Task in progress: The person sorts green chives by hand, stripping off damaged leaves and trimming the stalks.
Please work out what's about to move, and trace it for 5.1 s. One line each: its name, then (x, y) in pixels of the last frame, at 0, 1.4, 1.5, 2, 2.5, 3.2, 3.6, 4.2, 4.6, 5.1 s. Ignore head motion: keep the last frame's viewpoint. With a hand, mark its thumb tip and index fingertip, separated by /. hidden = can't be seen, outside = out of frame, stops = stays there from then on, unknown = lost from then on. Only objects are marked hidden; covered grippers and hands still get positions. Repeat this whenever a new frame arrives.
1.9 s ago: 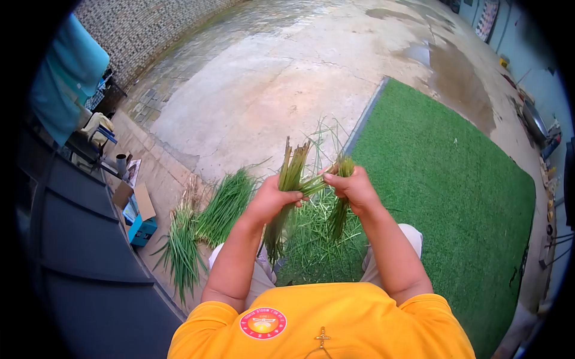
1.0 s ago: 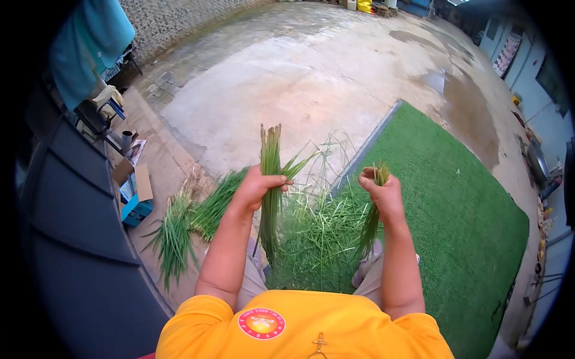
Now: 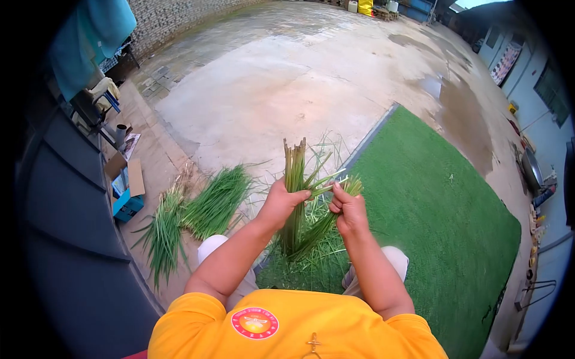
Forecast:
thick bunch of chives with brown ends: (293, 197) (238, 180) (240, 178) (287, 198) (297, 203) (300, 203) (295, 205) (299, 207) (299, 207) (283, 207)
thin bunch of trimmed chives: (329, 218) (368, 203) (370, 203) (364, 202) (348, 209) (342, 208) (340, 211) (340, 216) (339, 216) (340, 202)
left hand: (309, 191)/(308, 183) (238, 152)/(241, 153) (242, 152)/(244, 154) (305, 188)/(304, 181) (320, 201)/(319, 191) (322, 206)/(322, 188) (316, 205)/(321, 190) (315, 208)/(320, 194) (315, 210)/(320, 193) (301, 206)/(302, 198)
right hand: (334, 183)/(335, 183) (394, 165)/(392, 167) (399, 165)/(396, 166) (382, 169)/(384, 172) (346, 180)/(349, 182) (326, 195)/(330, 188) (323, 202)/(324, 192) (322, 209)/(319, 196) (323, 211)/(320, 198) (335, 202)/(332, 186)

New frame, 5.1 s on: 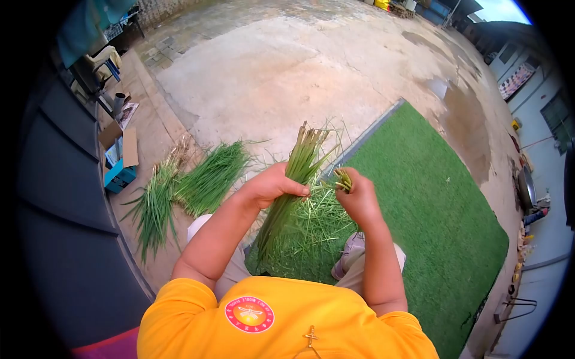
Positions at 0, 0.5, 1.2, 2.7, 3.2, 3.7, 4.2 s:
thick bunch of chives with brown ends: (288, 190) (267, 181) (273, 188) (290, 198) (294, 198) (292, 197) (268, 191)
thin bunch of trimmed chives: (346, 190) (355, 196) (369, 184) (365, 184) (348, 197) (365, 190) (366, 193)
left hand: (308, 191)/(309, 183) (291, 175)/(290, 166) (297, 177)/(299, 173) (312, 187)/(307, 189) (316, 193)/(311, 194) (316, 199)/(310, 199) (289, 192)/(286, 187)
right hand: (341, 190)/(339, 173) (340, 185)/(343, 180) (407, 157)/(401, 154) (372, 150)/(367, 154) (340, 169)/(341, 170) (346, 175)/(351, 165) (366, 190)/(362, 184)

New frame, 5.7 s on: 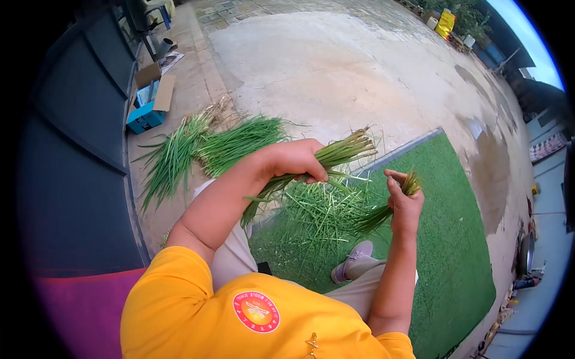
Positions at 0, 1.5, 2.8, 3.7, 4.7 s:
thick bunch of chives with brown ends: (301, 169) (332, 170) (312, 137) (347, 158) (346, 157)
thin bunch of trimmed chives: (388, 206) (374, 211) (417, 213) (368, 195) (362, 192)
left hand: (325, 179)/(320, 178) (360, 168)/(358, 168) (332, 118)/(336, 115) (358, 144)/(369, 137) (357, 144)/(366, 136)
right hand: (391, 180)/(389, 176) (387, 176)/(381, 174) (468, 207)/(464, 202) (360, 173)/(361, 173) (349, 177)/(353, 172)

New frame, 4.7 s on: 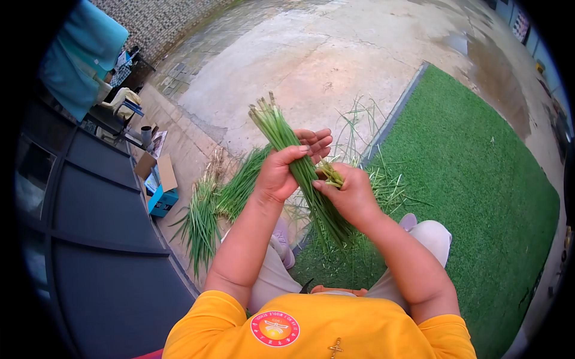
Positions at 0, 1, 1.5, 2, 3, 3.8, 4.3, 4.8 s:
thick bunch of chives with brown ends: (302, 168) (285, 167) (284, 165) (280, 162) (284, 160) (305, 160) (300, 161) (284, 158)
thin bunch of trimmed chives: (341, 190) (379, 176) (344, 190) (364, 174) (369, 178) (350, 182) (345, 183) (389, 180)
left hand: (305, 149)/(312, 135) (270, 130)/(274, 127) (266, 131)/(269, 128) (263, 126)/(265, 124) (253, 124)/(255, 126) (284, 131)/(288, 132) (288, 131)/(292, 134) (283, 128)/(288, 127)
right hand: (319, 183)/(321, 176) (352, 157)/(358, 155) (320, 185)/(328, 182) (346, 172)/(354, 168) (357, 172)/(358, 164) (331, 174)/(335, 174) (324, 176)/(327, 177) (361, 159)/(372, 166)

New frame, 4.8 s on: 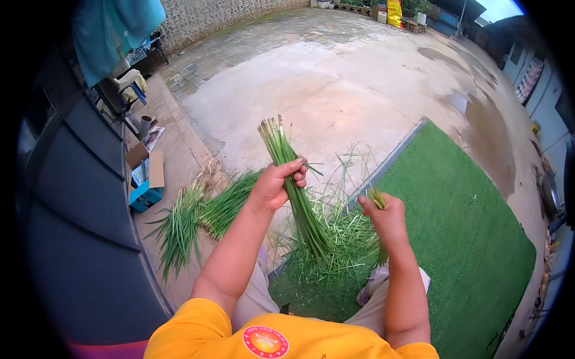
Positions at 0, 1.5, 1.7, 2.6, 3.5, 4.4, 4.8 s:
thick bunch of chives with brown ends: (293, 187) (312, 208) (314, 215) (323, 226) (329, 225) (318, 212) (312, 212)
thin bunch of trimmed chives: (382, 223) (364, 231) (352, 235) (371, 217) (363, 221) (371, 230) (379, 224)
left hand: (299, 159)/(303, 159) (330, 203)/(326, 202) (331, 204)/(330, 206) (340, 202)/(338, 204) (347, 202)/(345, 204) (337, 204)/(334, 206) (334, 201)/(331, 203)
right hand: (361, 200)/(369, 208) (354, 201)/(351, 192) (357, 196)/(357, 197) (393, 179)/(391, 183) (372, 186)/(369, 190) (366, 195)/(366, 197) (374, 189)/(374, 186)

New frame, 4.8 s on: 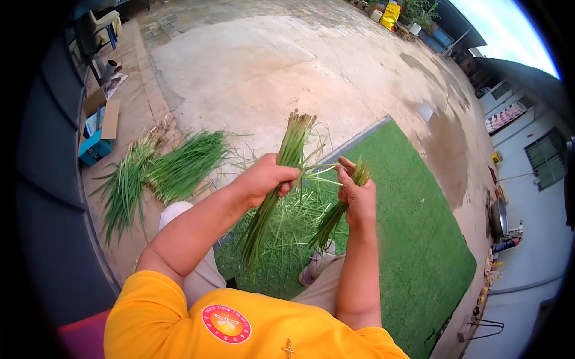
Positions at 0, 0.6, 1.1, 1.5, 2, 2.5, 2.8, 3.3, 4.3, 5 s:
thick bunch of chives with brown ends: (277, 181) (275, 182) (274, 180) (279, 181) (271, 177) (270, 178) (229, 152) (244, 154) (287, 189) (282, 185)
thin bunch of trimmed chives: (341, 205) (334, 204) (344, 198) (320, 206) (329, 206) (333, 193) (366, 200) (363, 205) (317, 207) (353, 194)
left hand: (301, 173)/(298, 175) (295, 162)/(292, 163) (294, 167)/(291, 167) (302, 171)/(299, 171) (290, 159)/(287, 163) (293, 161)/(292, 162) (241, 119)/(240, 122) (256, 118)/(257, 123) (309, 175)/(308, 176) (305, 184)/(303, 182)
right hand: (342, 169)/(341, 166) (353, 165)/(347, 167) (373, 166)/(370, 168) (331, 171)/(331, 170) (361, 166)/(352, 171) (374, 165)/(369, 164) (417, 185)/(413, 182) (419, 192)/(416, 187) (327, 176)/(330, 176) (342, 177)/(347, 169)

